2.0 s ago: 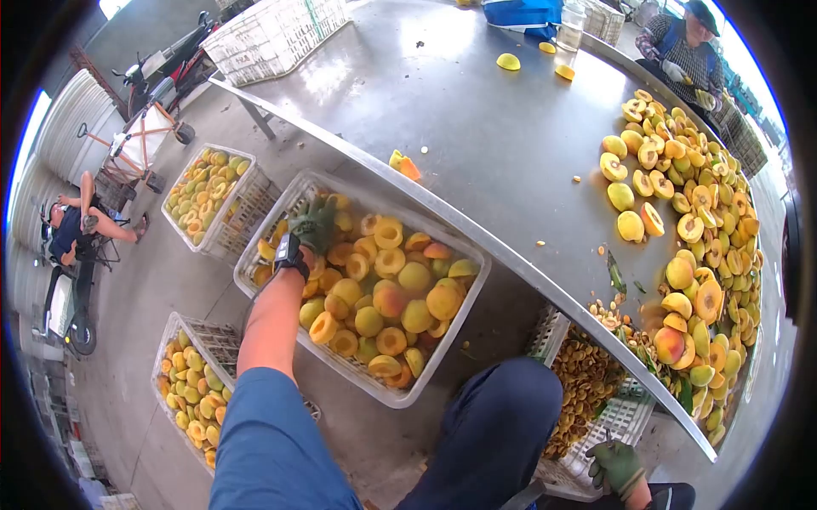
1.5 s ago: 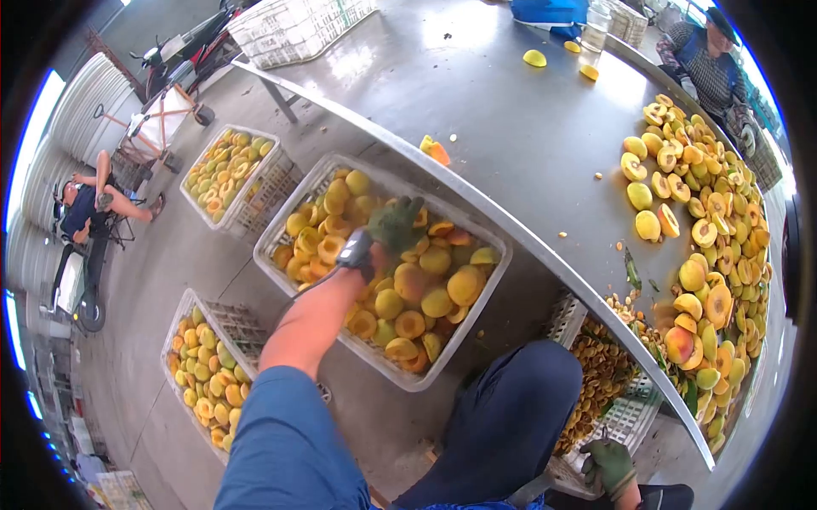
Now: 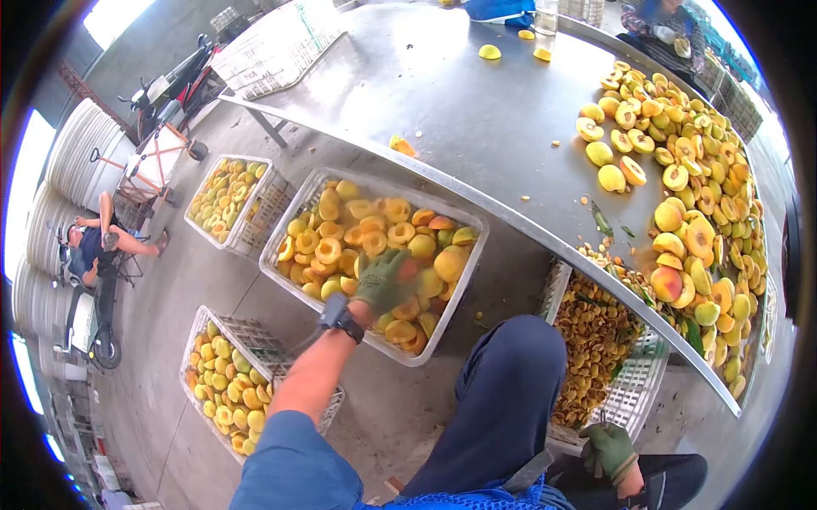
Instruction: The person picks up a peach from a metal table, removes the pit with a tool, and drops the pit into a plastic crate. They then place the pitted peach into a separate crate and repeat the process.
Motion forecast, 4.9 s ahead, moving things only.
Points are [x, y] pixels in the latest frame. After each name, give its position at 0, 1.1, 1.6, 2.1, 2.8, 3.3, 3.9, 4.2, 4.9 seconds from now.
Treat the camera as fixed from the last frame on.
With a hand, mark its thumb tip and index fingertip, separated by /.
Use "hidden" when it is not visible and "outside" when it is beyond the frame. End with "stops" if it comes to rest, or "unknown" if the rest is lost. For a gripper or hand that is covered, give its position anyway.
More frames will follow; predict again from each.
metal pitting tool: [601, 418] [579, 463] [703, 403] [720, 368] [708, 350] [700, 359] [691, 359] [691, 357] hidden
yellow peach half: [611, 178] [611, 178] [611, 178] [616, 151] [692, 328] [677, 335] [678, 339] stops
left hand: [411, 278]/[407, 256] [345, 300]/[339, 274] [546, 222]/[534, 210] [653, 188]/[638, 180] [730, 318]/[724, 310] [720, 324]/[709, 319] [719, 326]/[710, 322] [718, 323]/[712, 318] [721, 333]/[715, 329]
right hand: [594, 431]/[585, 442] [564, 472]/[555, 480] [709, 381]/[691, 384] [717, 375]/[701, 383] [705, 362]/[701, 358] [698, 369]/[697, 361] [687, 371]/[690, 361] stops

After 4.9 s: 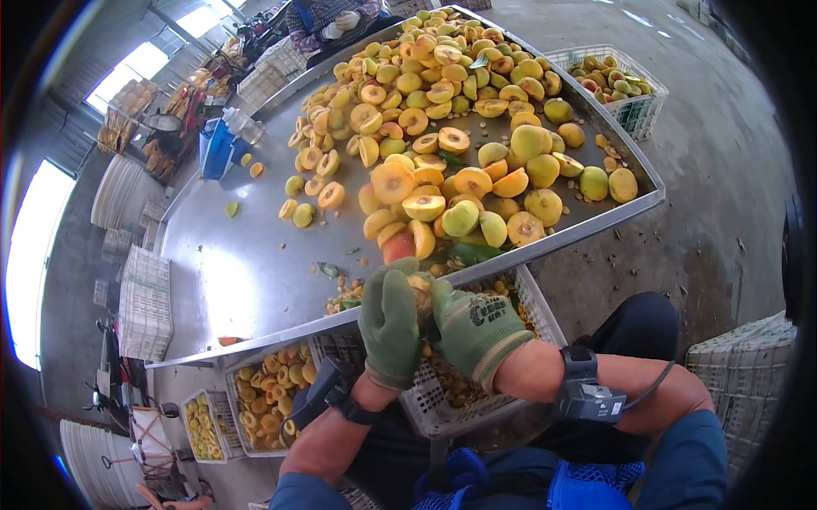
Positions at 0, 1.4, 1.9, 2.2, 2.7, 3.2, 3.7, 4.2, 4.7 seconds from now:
metal pitting tool: hidden [436, 328] [436, 378] [454, 405] [458, 425] [441, 409] [442, 303] [438, 289] [433, 297]
yellow peach half: [420, 293] [427, 307] [425, 345] [375, 371] [263, 405] hidden hidden hidden hidden
yellow peach half: [379, 223] [379, 223] [379, 223] [379, 223] [379, 223] [379, 223] [350, 235] [412, 272] [419, 294]
left hand: [392, 276]/[408, 265] [394, 306]/[423, 279] [382, 331]/[422, 312] [315, 371]/[373, 345] [256, 408]/[250, 402] [263, 297]/[258, 279] [329, 218]/[351, 219] [375, 249]/[411, 238] [396, 274]/[416, 266]
right hand: [432, 326]/[439, 305] [432, 360]/[439, 385] [450, 393]/[435, 414] [454, 396]/[475, 445] [448, 420]/[472, 447] [423, 440]/[437, 416] [429, 324]/[439, 326] [432, 309]/[447, 294] [431, 316]/[444, 306]

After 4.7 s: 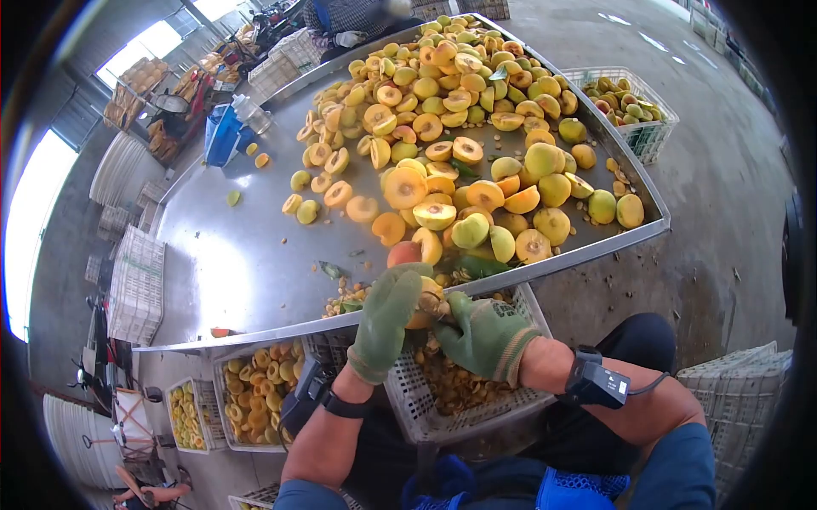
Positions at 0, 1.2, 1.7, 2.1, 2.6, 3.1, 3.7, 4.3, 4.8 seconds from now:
metal pitting tool: [440, 309] [433, 330] [444, 345] [440, 382] [468, 417] [482, 451] [467, 338] [448, 299] [442, 312]
yellow peach half: [425, 303] [421, 311] [435, 315] [441, 350] [352, 396] [262, 398] hidden hidden hidden
red-blushed peach half: [405, 255] [405, 255] [405, 255] [405, 255] [405, 255] [405, 255] [407, 256] [415, 286] [425, 303]
left hand: [406, 283]/[425, 276] [415, 294]/[430, 285] [420, 314]/[433, 284] [418, 356]/[446, 320] [295, 394]/[353, 374] [274, 404]/[258, 394] [399, 273]/[385, 238] [389, 264]/[421, 250] [410, 288]/[426, 269]
right hand: [438, 328]/[450, 318] [424, 351]/[425, 344] [441, 370]/[450, 392] [438, 402]/[456, 431] [454, 433]/[477, 438] [473, 476]/[494, 457] [459, 354]/[475, 351] [445, 317]/[456, 308] [440, 333]/[452, 321]

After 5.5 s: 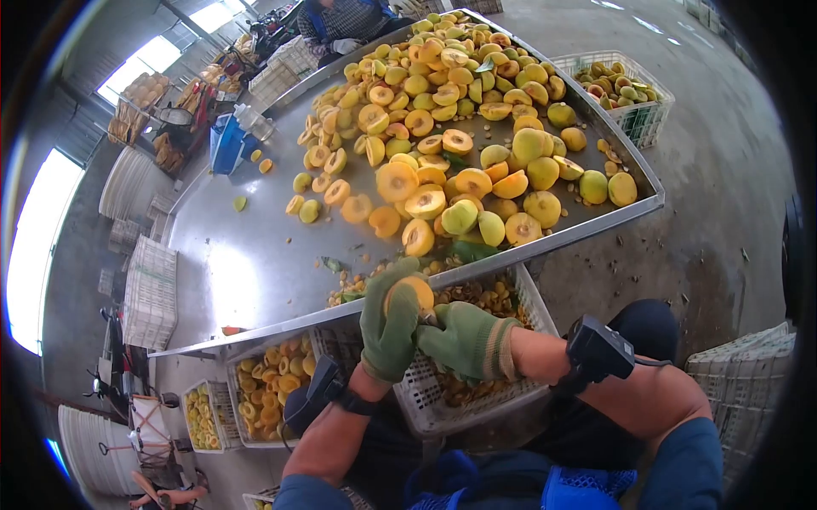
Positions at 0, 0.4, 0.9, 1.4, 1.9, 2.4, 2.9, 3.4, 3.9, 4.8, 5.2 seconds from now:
metal pitting tool: [431, 317] [432, 321] [433, 330] [429, 364] [435, 428] [431, 391] [423, 405] [447, 367] [458, 381] [434, 370] [436, 362]
red-blushed peach half: [411, 296] [422, 301] [422, 304] [427, 322] [438, 359] [432, 334] [438, 341] [401, 348] [319, 350] hidden hidden
left hand: [407, 292]/[410, 268] [419, 301]/[426, 270] [415, 306]/[430, 272] [401, 343]/[433, 297] [400, 404]/[444, 345] [378, 327]/[438, 317] [403, 322]/[442, 335] [353, 340]/[412, 329] [253, 357]/[302, 338] [211, 334]/[228, 328] [369, 244]/[362, 234]
right hand: [416, 341]/[422, 346] [429, 347]/[441, 370] [424, 360]/[442, 374] [429, 387]/[443, 417] [434, 451]/[449, 469] [416, 426]/[424, 436] [410, 424]/[422, 417] [431, 383]/[444, 383] [433, 388]/[437, 389] [417, 384]/[425, 388] [426, 377]/[443, 372]

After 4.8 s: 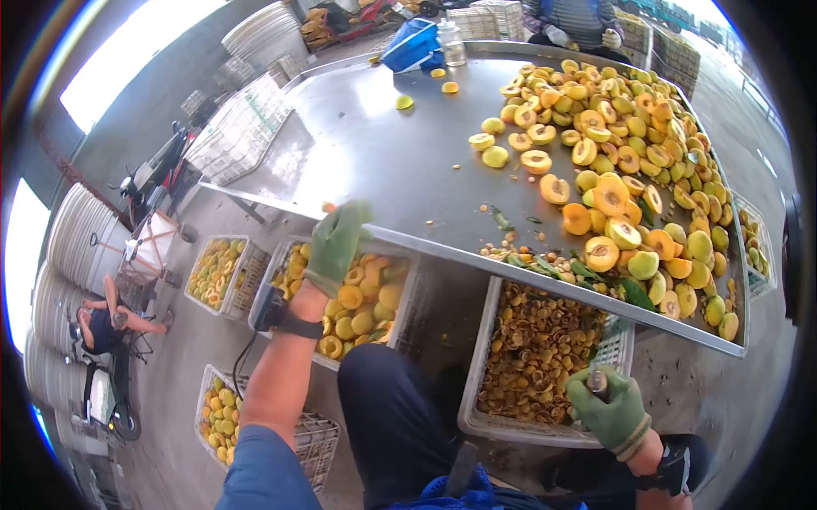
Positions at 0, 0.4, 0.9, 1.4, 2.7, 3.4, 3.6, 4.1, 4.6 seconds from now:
metal pitting tool: [596, 381] [599, 375] [662, 310] [630, 307] hidden hidden hidden [645, 335] [651, 337]
yellow peach half: [601, 252] [601, 252] [615, 269] [621, 282] [612, 292] [619, 299] [628, 303] [641, 312] [636, 313]
left hand: [352, 202]/[367, 208] [586, 234]/[578, 220] [634, 259]/[625, 260] [623, 260]/[630, 256] [619, 310]/[621, 293] [630, 293]/[630, 282] [638, 298]/[643, 282] [663, 313]/[662, 297] [654, 307]/[655, 297]
right hand: [573, 386]/[573, 393] [590, 384]/[595, 386] [652, 315]/[647, 333] [626, 316]/[630, 318] [606, 330]/[606, 328] [602, 337]/[603, 329] [607, 340]/[596, 341] [632, 356]/[624, 373] [637, 361]/[627, 377]

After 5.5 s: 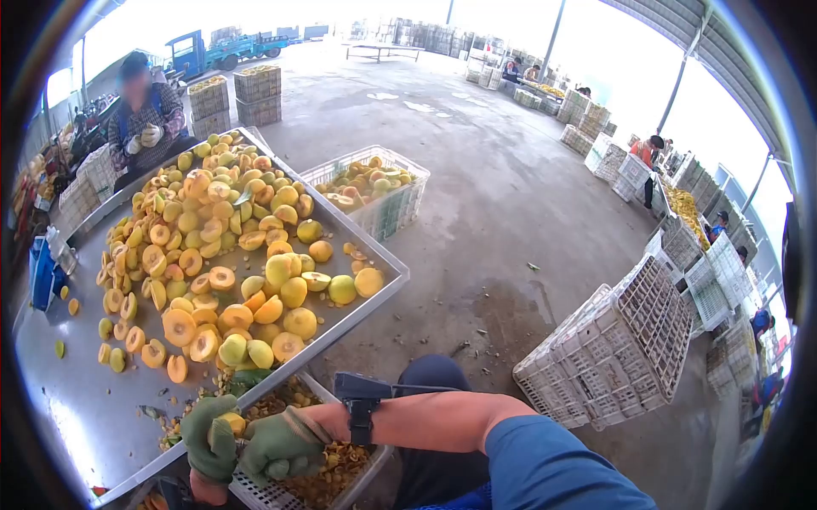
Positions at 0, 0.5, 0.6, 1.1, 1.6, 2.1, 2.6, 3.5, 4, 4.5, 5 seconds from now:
metal pitting tool: [241, 445] [235, 440] [235, 443] [255, 482] [311, 508] [299, 492] [274, 496] [196, 392] [209, 397] [218, 413] [225, 422]
yellow peach half: [230, 425] [229, 419] [229, 422] [225, 439] [127, 509] hidden hidden hidden hidden hidden hidden
orange peach half: [153, 353] [153, 353] [153, 353] [153, 353] [153, 353] [153, 353] [153, 353] [169, 382] [188, 397] [205, 411] [210, 410]
left hand: [222, 419]/[227, 405] [202, 404]/[224, 394] [199, 410]/[222, 396] [181, 421]/[226, 411] unknown
right hand: [255, 469]/[271, 475] [245, 463]/[261, 470] [248, 468]/[266, 476] [265, 505]/outside outside [304, 505]/[322, 504] outside/[292, 503] [187, 407]/[201, 416] [208, 409]/[222, 401] [221, 426]/[228, 412] [228, 437]/[232, 424]

